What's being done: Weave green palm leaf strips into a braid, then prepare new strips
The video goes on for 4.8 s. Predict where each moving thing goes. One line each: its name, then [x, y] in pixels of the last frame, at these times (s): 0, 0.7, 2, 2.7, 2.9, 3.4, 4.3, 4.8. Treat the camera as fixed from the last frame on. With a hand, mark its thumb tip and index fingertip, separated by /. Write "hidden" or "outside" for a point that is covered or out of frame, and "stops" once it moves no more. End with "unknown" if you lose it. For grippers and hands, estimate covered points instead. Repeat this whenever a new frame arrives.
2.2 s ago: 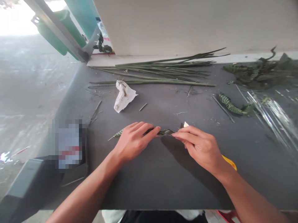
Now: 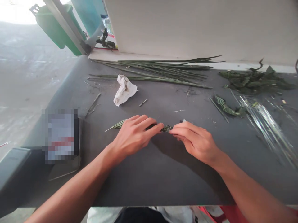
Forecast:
woven green palm leaf braid: [145, 126] [148, 128] [145, 128] [147, 128] [145, 126] [146, 127] [152, 130] [151, 130]
left hand: [156, 130]/[162, 127] [153, 131]/[164, 131] [168, 142]/[172, 142] [168, 142]/[172, 143] [166, 140]/[172, 140] [163, 138]/[166, 141] [154, 128]/[152, 133] [155, 130]/[152, 135]
right hand: [179, 134]/[170, 135] [176, 137]/[174, 137] [174, 139]/[178, 147] [174, 142]/[176, 147] [175, 138]/[176, 141] [172, 145]/[168, 138] [169, 148]/[160, 143] [165, 145]/[165, 149]

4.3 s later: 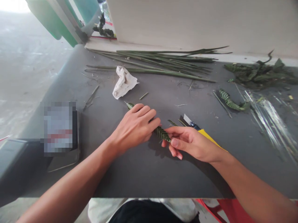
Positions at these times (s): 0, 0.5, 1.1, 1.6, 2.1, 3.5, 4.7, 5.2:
woven green palm leaf braid: [151, 124] [150, 124] [149, 124] [154, 130] [164, 121] [147, 130] [148, 151] [147, 133]
left hand: [153, 122]/[151, 127] [155, 124]/[152, 129] [158, 124]/[153, 130] [161, 128]/[155, 134] [162, 127]/[158, 103] [167, 130]/[167, 127] [171, 134]/[174, 135] [166, 137]/[168, 137]
right hand: [169, 142]/[160, 137] [165, 139]/[165, 143] [161, 142]/[166, 145] [164, 147]/[167, 143] [166, 136]/[171, 130] [176, 125]/[177, 125] [178, 128]/[175, 131] [176, 139]/[174, 140]

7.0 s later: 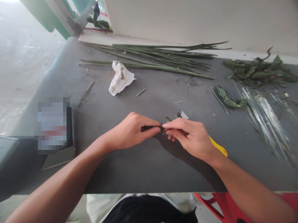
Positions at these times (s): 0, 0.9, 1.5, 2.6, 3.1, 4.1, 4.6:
woven green palm leaf braid: [143, 129] [134, 143] [144, 131] [146, 130] [145, 129] [146, 128] [153, 119]
left hand: [161, 130]/[162, 134] [159, 138]/[162, 142] [161, 132]/[163, 134] [161, 129]/[164, 131] [160, 129]/[160, 135] [161, 130]/[163, 127] [150, 119]/[154, 113]
right hand: [168, 131]/[163, 131] [166, 141]/[167, 141] [169, 135]/[171, 134] [170, 127]/[166, 129] [171, 127]/[166, 129] [166, 131]/[167, 126] [177, 123]/[181, 114]

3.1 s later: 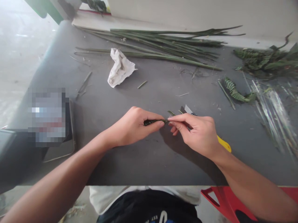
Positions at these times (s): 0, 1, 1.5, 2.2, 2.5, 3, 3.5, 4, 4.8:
woven green palm leaf braid: [146, 123] [148, 122] [155, 113] [162, 109] [168, 110] [177, 113] [178, 114] [169, 134] [161, 112]
left hand: [162, 123]/[162, 129] [163, 124]/[166, 121] [152, 113]/[156, 107] [156, 116]/[151, 95] [152, 112]/[153, 109] [165, 137]/[162, 123] [170, 140]/[163, 126] [172, 114]/[159, 119] [158, 98]/[148, 106]
right hand: [174, 121]/[168, 123] [169, 126]/[169, 120] [181, 117]/[185, 107] [191, 107]/[188, 105] [204, 99]/[199, 99] [198, 105]/[192, 88] [173, 127]/[169, 110] [166, 142]/[163, 133] [165, 129]/[166, 118]

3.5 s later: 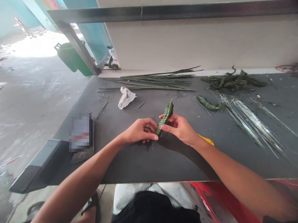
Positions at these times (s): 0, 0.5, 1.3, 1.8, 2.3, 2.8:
woven green palm leaf braid: [164, 120] [159, 133] [153, 120] [154, 122] [157, 122] [157, 121]
left hand: [160, 137]/[156, 131] [156, 118]/[152, 124] [148, 110]/[145, 117] [145, 109]/[140, 105] [150, 122]/[151, 116] [151, 120]/[151, 117]
right hand: [160, 127]/[159, 119] [157, 139]/[156, 135] [157, 131]/[158, 125] [160, 130]/[158, 125] [161, 127]/[160, 123] [161, 126]/[160, 122]

